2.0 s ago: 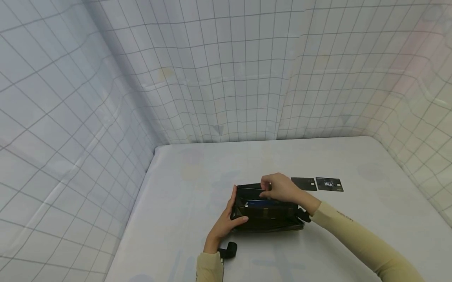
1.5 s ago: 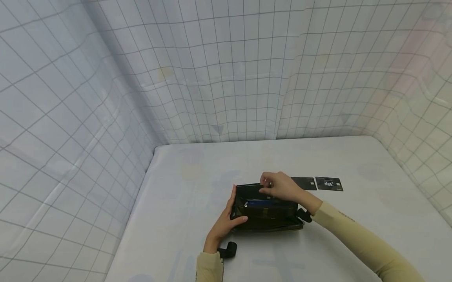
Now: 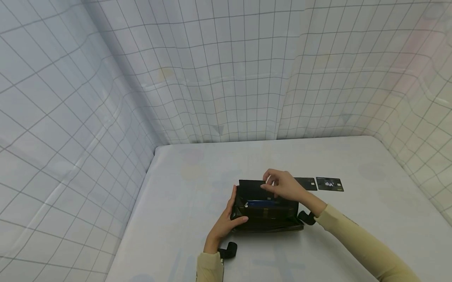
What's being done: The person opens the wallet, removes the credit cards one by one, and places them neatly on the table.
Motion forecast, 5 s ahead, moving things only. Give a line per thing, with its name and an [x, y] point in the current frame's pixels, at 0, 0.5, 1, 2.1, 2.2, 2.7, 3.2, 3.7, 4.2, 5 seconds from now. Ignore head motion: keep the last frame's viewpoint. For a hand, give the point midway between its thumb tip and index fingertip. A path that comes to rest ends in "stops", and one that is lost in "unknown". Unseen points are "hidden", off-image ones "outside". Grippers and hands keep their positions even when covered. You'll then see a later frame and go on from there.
plain black card: [256, 189] [257, 187] [260, 183] [275, 172] [277, 171] [288, 173] [297, 178] [303, 187] [308, 193] [310, 198]
right hand: [255, 185] [257, 183] [261, 178] [277, 166] [279, 165] [290, 167] [299, 173] [305, 181] [308, 186] [312, 194]

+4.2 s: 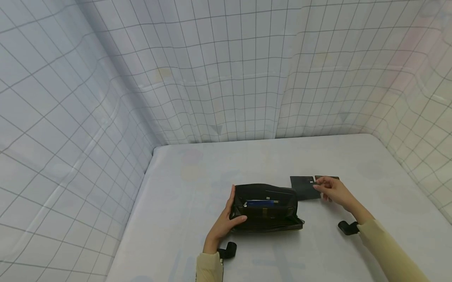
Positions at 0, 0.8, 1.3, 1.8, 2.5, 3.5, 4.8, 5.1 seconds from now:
right hand: [307, 185] [311, 192] [312, 195] [311, 196] [312, 197] [311, 197] [301, 188] [288, 190]

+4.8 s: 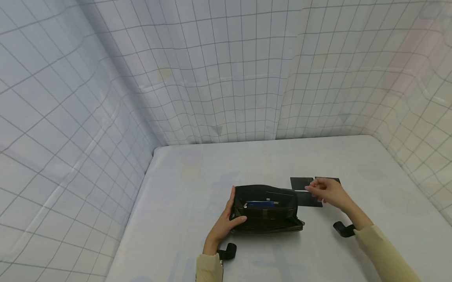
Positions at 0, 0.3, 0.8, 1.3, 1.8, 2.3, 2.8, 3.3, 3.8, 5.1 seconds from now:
right hand: [301, 189] [288, 191] [281, 194] [280, 195] [280, 197] [279, 196] [277, 193] [281, 196] [282, 194] [282, 190]

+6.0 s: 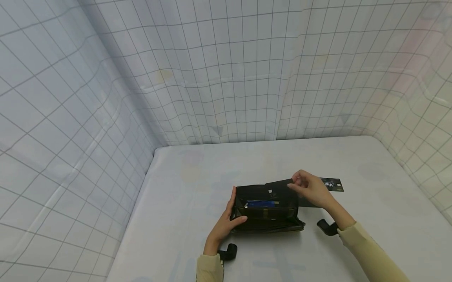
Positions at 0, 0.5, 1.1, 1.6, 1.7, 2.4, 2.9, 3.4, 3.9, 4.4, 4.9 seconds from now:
black card with chip: [281, 190] [284, 189] [289, 188] [301, 182] [303, 182] [317, 181] [325, 186] [328, 190] [331, 195] [334, 197] [336, 198]
right hand: [283, 184] [286, 184] [291, 182] [303, 177] [306, 177] [320, 178] [327, 182] [331, 186] [333, 191] [336, 194] [339, 196]

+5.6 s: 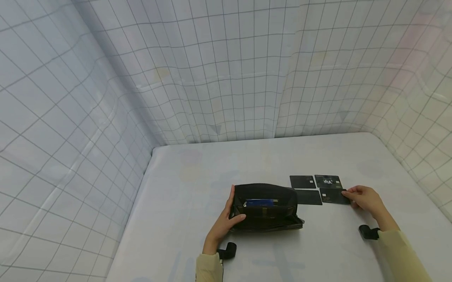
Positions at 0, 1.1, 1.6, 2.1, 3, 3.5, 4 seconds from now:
right hand: [338, 194] [340, 197] [340, 196] [321, 185] [261, 208] [258, 202] [258, 204]

